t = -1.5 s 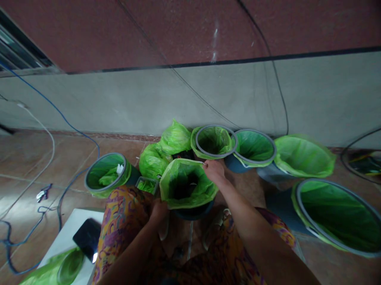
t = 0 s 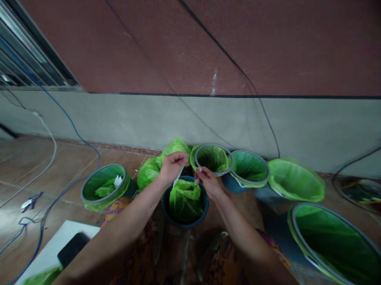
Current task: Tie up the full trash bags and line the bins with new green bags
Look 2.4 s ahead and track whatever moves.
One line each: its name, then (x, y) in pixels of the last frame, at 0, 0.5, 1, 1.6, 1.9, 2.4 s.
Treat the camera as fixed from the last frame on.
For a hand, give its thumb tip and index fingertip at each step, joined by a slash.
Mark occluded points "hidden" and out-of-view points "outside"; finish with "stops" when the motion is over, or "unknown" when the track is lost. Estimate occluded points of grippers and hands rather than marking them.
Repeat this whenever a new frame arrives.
green drawstring trash bag: (186, 199) (189, 202) (196, 200) (195, 199) (196, 198) (193, 194)
dark blue round bin: (185, 205) (186, 205) (197, 203) stops
left hand: (189, 161)/(190, 158) (176, 193)/(172, 187) (183, 201)/(179, 190) (191, 175)/(190, 179) (198, 178)/(199, 182) (205, 186)/(204, 186)
right hand: (195, 172)/(196, 174) (194, 173)/(193, 179) (194, 171)/(191, 177) (209, 165)/(208, 169) (201, 160)/(197, 165) (196, 158)/(191, 160)

